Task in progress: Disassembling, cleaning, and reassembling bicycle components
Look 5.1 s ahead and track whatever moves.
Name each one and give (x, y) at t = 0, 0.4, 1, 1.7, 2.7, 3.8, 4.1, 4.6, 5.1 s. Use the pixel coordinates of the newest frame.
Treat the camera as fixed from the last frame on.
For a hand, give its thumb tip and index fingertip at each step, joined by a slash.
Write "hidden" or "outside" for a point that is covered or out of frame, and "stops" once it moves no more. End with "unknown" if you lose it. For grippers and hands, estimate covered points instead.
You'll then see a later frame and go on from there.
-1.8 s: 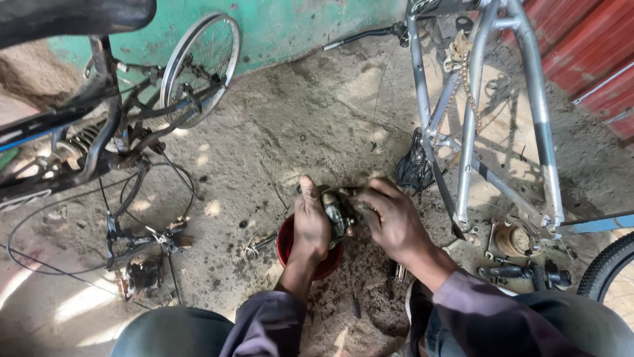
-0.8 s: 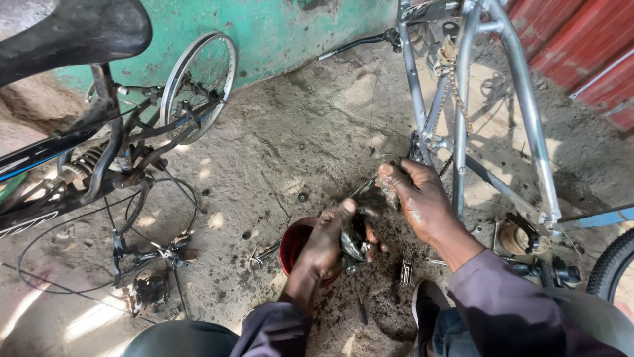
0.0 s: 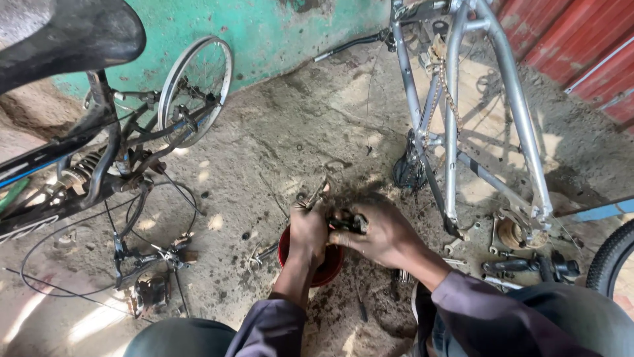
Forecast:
greasy metal rear derailleur: (337, 221) (324, 241) (317, 239) (328, 239) (352, 239) (325, 235) (324, 245) (334, 234) (298, 223)
dirty gray rag: (357, 221) (348, 243) (346, 241) (358, 223) (363, 204) (351, 222) (351, 224) (353, 227) (324, 235)
left hand: (328, 201)/(332, 221) (325, 178)/(315, 203) (265, 177)/(293, 210) (303, 179)/(314, 215) (346, 190)/(348, 226) (276, 179)/(299, 213) (303, 178)/(317, 218) (313, 181)/(321, 219) (259, 183)/(285, 186)
right hand: (332, 238)/(343, 230) (340, 253)/(346, 249) (331, 239)/(338, 242) (345, 239)/(353, 221) (367, 213)/(363, 198) (341, 223)/(341, 215) (331, 228)/(326, 233) (333, 250)/(330, 219) (329, 239)/(326, 231)

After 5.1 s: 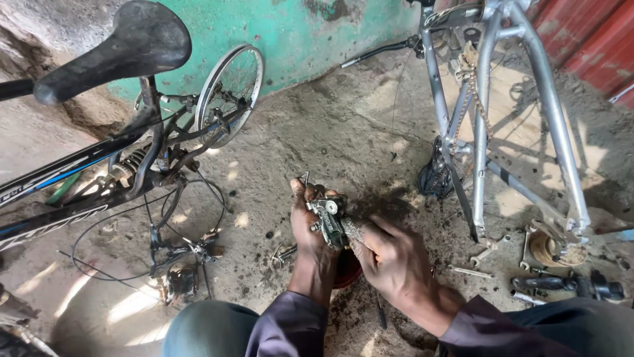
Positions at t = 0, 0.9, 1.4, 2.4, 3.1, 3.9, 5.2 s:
greasy metal rear derailleur: (329, 220) (326, 215) (335, 216) (312, 212) (354, 229) (352, 239) (334, 212)
dirty gray rag: (355, 233) (370, 234) (370, 219) (386, 189) (392, 176) (392, 207) (365, 231)
left hand: (294, 180)/(318, 184) (287, 180)/(309, 193) (287, 191)/(319, 203) (266, 195)/(289, 204) (340, 181)/(354, 196) (355, 195)/(359, 206) (295, 182)/(309, 189)
right hand: (360, 237)/(356, 229) (366, 233)/(365, 217) (361, 222)/(362, 202) (405, 177)/(391, 192) (394, 193)/(400, 175) (413, 203)/(412, 175) (354, 241)/(350, 222)

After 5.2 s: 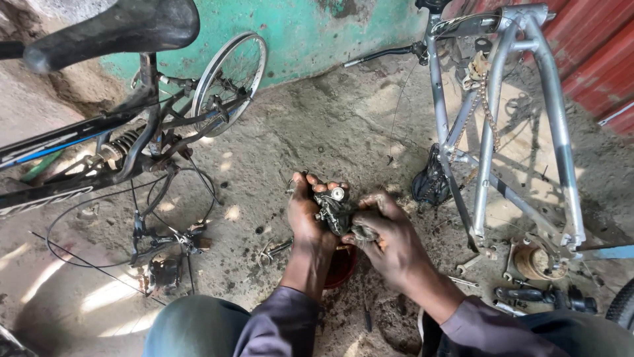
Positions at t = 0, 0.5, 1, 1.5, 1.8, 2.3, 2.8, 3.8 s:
greasy metal rear derailleur: (334, 209) (324, 222) (347, 217) (342, 215) (350, 222) (341, 215) (335, 205) (340, 212)
dirty gray rag: (365, 231) (388, 230) (379, 225) (370, 230) (373, 237) (366, 230) (380, 233) (375, 242)
left hand: (297, 175)/(311, 184) (280, 172)/(304, 178) (294, 171)/(331, 179) (288, 172)/(326, 177) (305, 171)/(341, 181) (302, 171)/(320, 173) (307, 176)/(332, 185) (313, 175)/(345, 186)
right hand: (352, 240)/(351, 221) (383, 241)/(386, 213) (375, 217)/(378, 203) (368, 218)/(370, 204) (372, 215)/(368, 217) (362, 252)/(358, 214) (360, 232)/(367, 217) (364, 242)/(369, 233)

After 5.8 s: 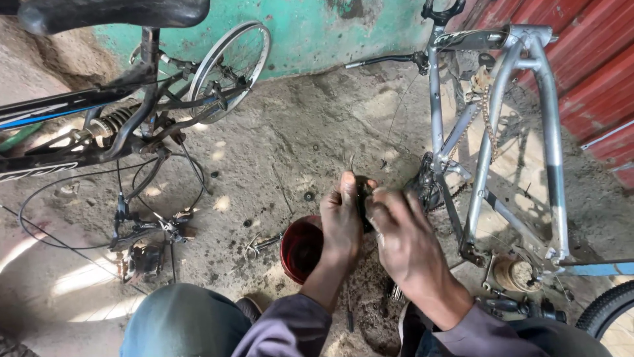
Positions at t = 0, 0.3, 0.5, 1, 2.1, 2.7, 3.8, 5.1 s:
greasy metal rear derailleur: (363, 201) (350, 197) (355, 201) (365, 196) (359, 194) (349, 190) (361, 202) (343, 202)
dirty gray rag: hidden (403, 205) (392, 212) (404, 193) (380, 206) (376, 192) (384, 220) (369, 235)
left hand: (345, 176)/(370, 185) (321, 163)/(351, 160) (336, 172)/(362, 174) (384, 193)/(381, 196) (371, 185)/(365, 179) (361, 190)/(356, 186) (347, 171)/(350, 181) (319, 164)/(338, 177)
right hand: (387, 230)/(373, 209) (397, 217)/(395, 202) (402, 218)/(404, 197) (409, 206)/(410, 183) (386, 219)/(389, 194) (384, 212)/(397, 190) (384, 222)/(385, 195) (361, 228)/(357, 219)

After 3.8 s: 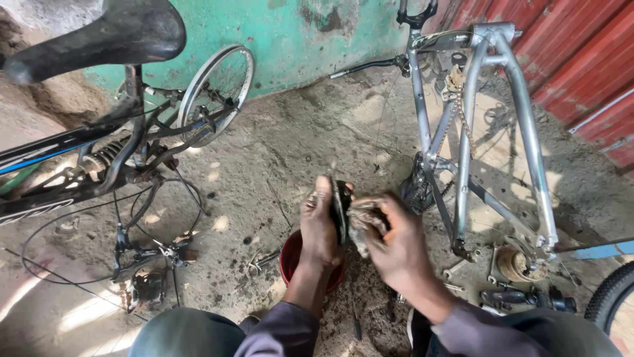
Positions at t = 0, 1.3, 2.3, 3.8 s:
greasy metal rear derailleur: (341, 210) (323, 212) (327, 211) (367, 209)
dirty gray rag: (365, 226) (352, 242) (346, 230) (398, 200)
left hand: (324, 181)/(329, 191) (296, 177)/(316, 189) (297, 180)/(321, 193) (356, 188)/(367, 190)
right hand: (365, 228)/(363, 201) (343, 236)/(338, 228) (341, 231)/(336, 213) (396, 193)/(389, 176)

